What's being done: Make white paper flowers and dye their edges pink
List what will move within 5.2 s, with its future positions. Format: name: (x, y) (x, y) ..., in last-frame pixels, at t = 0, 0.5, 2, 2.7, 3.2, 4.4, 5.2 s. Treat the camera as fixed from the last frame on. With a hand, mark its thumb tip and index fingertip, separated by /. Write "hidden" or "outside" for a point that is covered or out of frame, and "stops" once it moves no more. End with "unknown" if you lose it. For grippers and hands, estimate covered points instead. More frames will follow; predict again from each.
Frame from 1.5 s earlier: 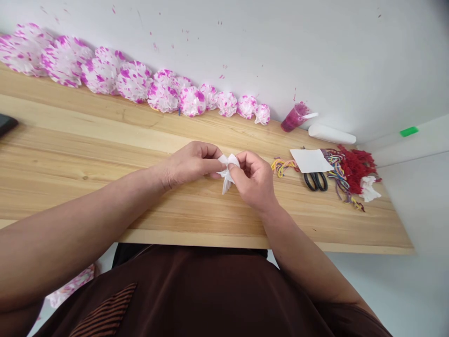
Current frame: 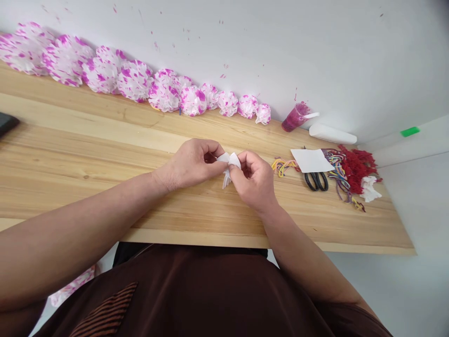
left hand: (231, 166)/(225, 167) (232, 167)/(225, 169) (234, 163)/(226, 164) (233, 154)/(226, 159) (234, 164)/(226, 164) (233, 163)/(225, 166) (231, 163)/(227, 168)
right hand: (229, 168)/(235, 172) (230, 167)/(235, 170) (233, 159)/(237, 167) (232, 163)/(235, 167) (233, 160)/(234, 169) (230, 165)/(233, 168) (231, 167)/(235, 169)

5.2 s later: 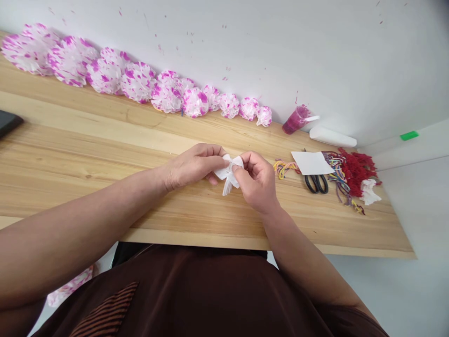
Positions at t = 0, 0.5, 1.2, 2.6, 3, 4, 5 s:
white paper flower: (229, 171) (230, 171) (230, 172) (231, 171) (232, 167) (235, 163) (234, 161)
right hand: (232, 168)/(236, 170) (232, 169)/(236, 172) (232, 170)/(236, 172) (233, 168)/(236, 171) (234, 164)/(237, 168) (236, 160)/(240, 170) (232, 163)/(237, 168)

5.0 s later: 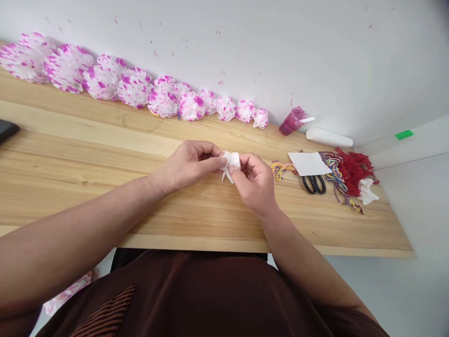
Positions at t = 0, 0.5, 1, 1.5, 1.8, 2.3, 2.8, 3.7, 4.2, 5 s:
white paper flower: (230, 164) (228, 167) (228, 169) (227, 170) stops
left hand: (230, 161)/(225, 165) (229, 165)/(224, 167) (231, 167)/(224, 168) (229, 169)/(224, 169) stops

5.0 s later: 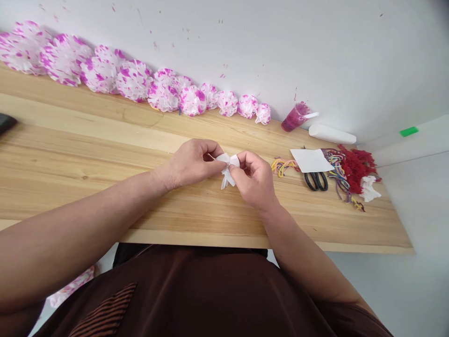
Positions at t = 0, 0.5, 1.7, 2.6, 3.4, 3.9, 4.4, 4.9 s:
left hand: (230, 166)/(223, 167) (230, 166)/(222, 168) (226, 164)/(219, 167) (228, 163)/(223, 154) (226, 160)/(219, 159) (229, 161)/(219, 160) (227, 164)/(218, 163) (228, 164)/(221, 164)

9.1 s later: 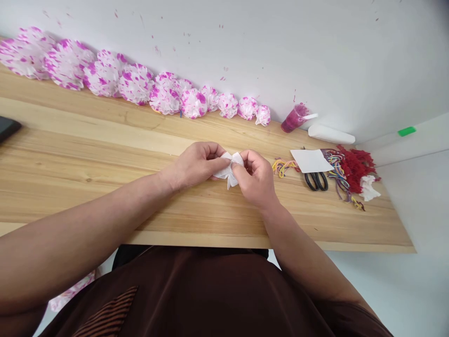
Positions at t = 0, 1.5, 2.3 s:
white paper flower: (229, 168) (236, 160) (237, 158)

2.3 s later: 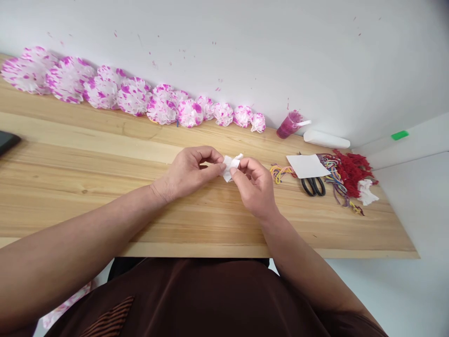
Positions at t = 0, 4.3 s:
white paper flower: (232, 167) (205, 154)

